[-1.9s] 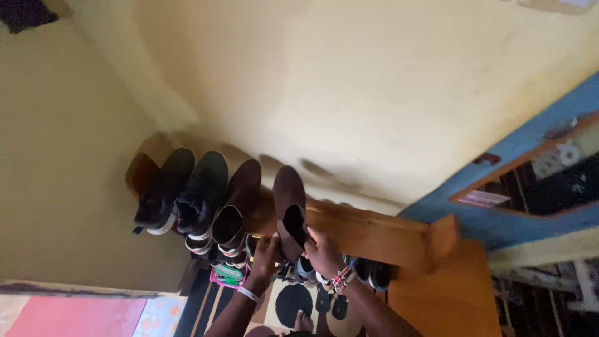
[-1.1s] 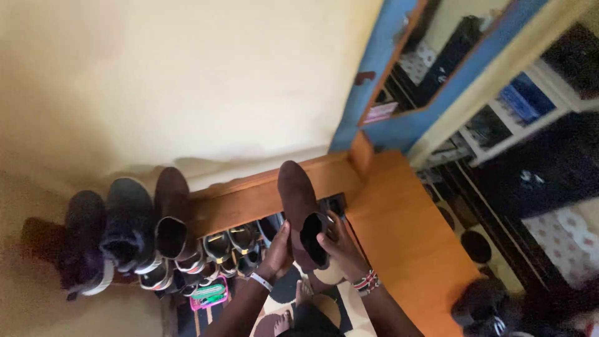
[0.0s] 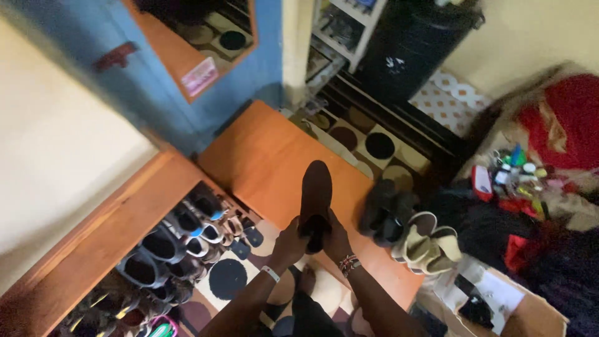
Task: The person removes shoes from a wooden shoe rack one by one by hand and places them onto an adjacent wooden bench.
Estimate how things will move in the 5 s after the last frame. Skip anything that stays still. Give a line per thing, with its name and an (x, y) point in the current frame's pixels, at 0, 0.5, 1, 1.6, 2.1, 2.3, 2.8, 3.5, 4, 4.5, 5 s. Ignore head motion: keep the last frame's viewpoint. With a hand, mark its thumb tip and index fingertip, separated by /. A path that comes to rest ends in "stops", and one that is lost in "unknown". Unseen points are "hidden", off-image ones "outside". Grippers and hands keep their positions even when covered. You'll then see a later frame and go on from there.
brown suede ankle boot: (315, 204) (345, 194) (348, 178) (348, 177) (349, 175) (346, 181) (348, 178) (357, 195) stops
left hand: (309, 234)/(300, 215) (335, 204)/(335, 202) (347, 196)/(339, 183) (341, 201)/(336, 184) (346, 198)/(339, 183) (341, 214)/(334, 200) (345, 209)/(336, 187) (282, 242)/(274, 225) (195, 317)/(181, 288) outside outside
right hand: (327, 228)/(330, 208) (348, 210)/(350, 198) (338, 205)/(349, 188) (337, 211)/(342, 196) (342, 205)/(345, 191) (344, 217)/(346, 199) (341, 213)/(348, 196) (312, 226)/(310, 226) (239, 266)/(235, 261) outside outside

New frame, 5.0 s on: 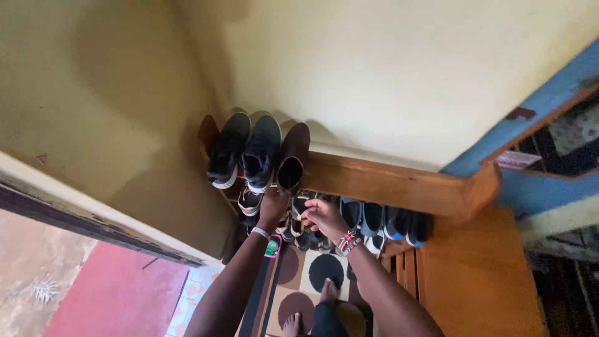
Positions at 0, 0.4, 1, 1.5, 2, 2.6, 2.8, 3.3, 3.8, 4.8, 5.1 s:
brown suede ankle boot: (293, 158) (296, 155) (309, 150) (353, 201) (394, 237) (501, 279) (528, 293) (575, 322) (561, 325) (515, 327) (517, 328)
left hand: (288, 191)/(282, 191) (286, 179)/(282, 187) (306, 186)/(303, 185) (341, 223)/(336, 222) (364, 271)/(368, 269) (440, 281)/(423, 275) (465, 296)/(444, 286) (497, 319)/(492, 303) (505, 332)/(507, 336) (480, 330)/(479, 322) (478, 331)/(488, 317)
right hand: (307, 211)/(305, 205) (297, 180)/(311, 171) (316, 204)/(309, 182) (339, 230)/(351, 225) (371, 261)/(389, 267) (436, 295)/(439, 292) (464, 310)/(467, 310) (515, 334)/(513, 332) outside (479, 335)/(483, 333) (479, 336)/(483, 333)

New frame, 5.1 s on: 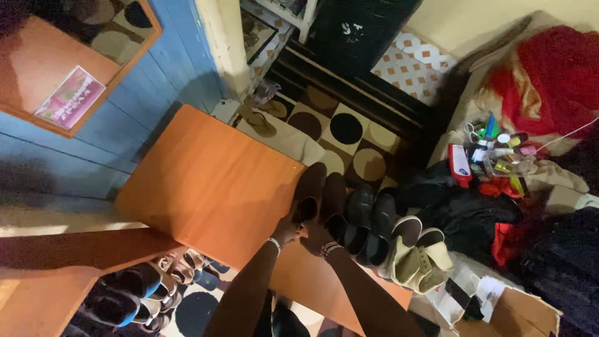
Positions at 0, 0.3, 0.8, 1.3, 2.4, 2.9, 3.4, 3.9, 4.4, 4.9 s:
left hand: (299, 230)/(294, 205) (307, 219)/(305, 208) (256, 307)/(262, 297) outside outside outside outside outside outside outside
right hand: (301, 238)/(301, 227) (299, 240)/(297, 224) (317, 272)/(311, 263) (243, 325)/(238, 317) outside outside outside outside outside outside

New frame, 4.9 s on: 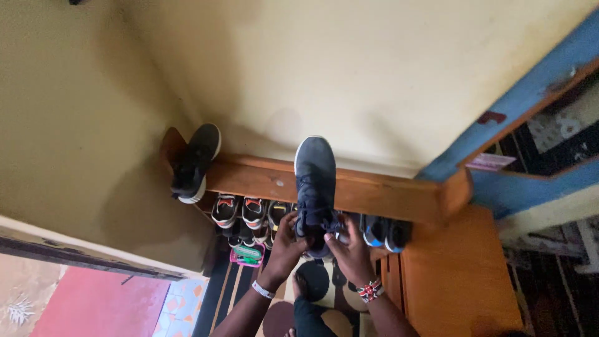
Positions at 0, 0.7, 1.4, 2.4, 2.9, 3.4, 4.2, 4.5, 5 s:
dark gray sneaker with white sole: (315, 192) (430, 226) (513, 258) (503, 283) (496, 280) (502, 300) stops
left hand: (310, 240)/(301, 212) (397, 256)/(391, 240) (468, 267)/(456, 255) (486, 293)/(484, 290) (482, 291)/(479, 286) (497, 282)/(501, 284) (422, 278)/(427, 266) (356, 280)/(362, 263) (300, 272)/(300, 266)
right hand: (328, 236)/(336, 215) (427, 245)/(437, 238) (513, 262)/(521, 260) (495, 288)/(496, 287) (486, 286)/(489, 287) (508, 301)/(499, 301) (448, 263)/(437, 263) (389, 250)/(381, 251) (303, 223)/(299, 226)

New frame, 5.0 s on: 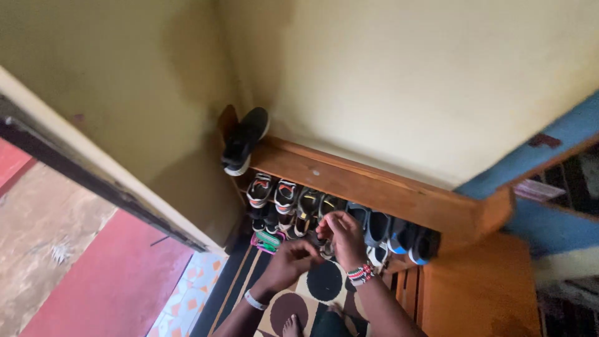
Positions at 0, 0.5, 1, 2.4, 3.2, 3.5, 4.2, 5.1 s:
dark gray sneaker with white sole: (245, 141) (245, 141) (253, 140) (305, 221) (387, 263) (441, 279) (523, 303) (523, 315)
left hand: (319, 262)/(320, 257) (275, 190)/(279, 186) (241, 150)/(243, 148) (308, 209)/(314, 200) (377, 275)/(374, 245) (422, 292)/(417, 272) (500, 297)/(495, 290) (505, 304)/(500, 303)
right hand: (331, 217)/(326, 219) (297, 168)/(294, 175) (284, 152)/(283, 158) (312, 212)/(311, 201) (396, 262)/(402, 257) (446, 282)/(453, 276) (528, 317)/(536, 314) (519, 324)/(526, 327)

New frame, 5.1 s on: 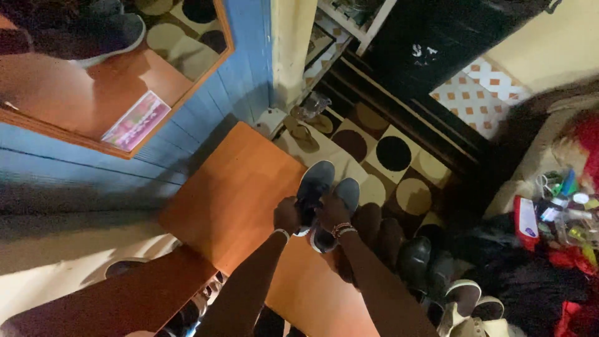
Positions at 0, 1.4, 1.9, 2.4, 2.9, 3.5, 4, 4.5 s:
dark gray sneaker with white sole: (312, 195) (303, 207) stops
black sneaker with blue heel: (157, 319) (157, 319) (157, 319) (157, 319) (157, 319) (164, 308) outside outside
left hand: (298, 201)/(297, 200) outside outside outside outside/(181, 327) (179, 299)/(187, 303) outside outside
right hand: (316, 209)/(322, 199) (278, 323)/(276, 314) outside outside (188, 336)/(196, 318) (194, 336)/(199, 323) outside/(228, 321) outside/(252, 325)

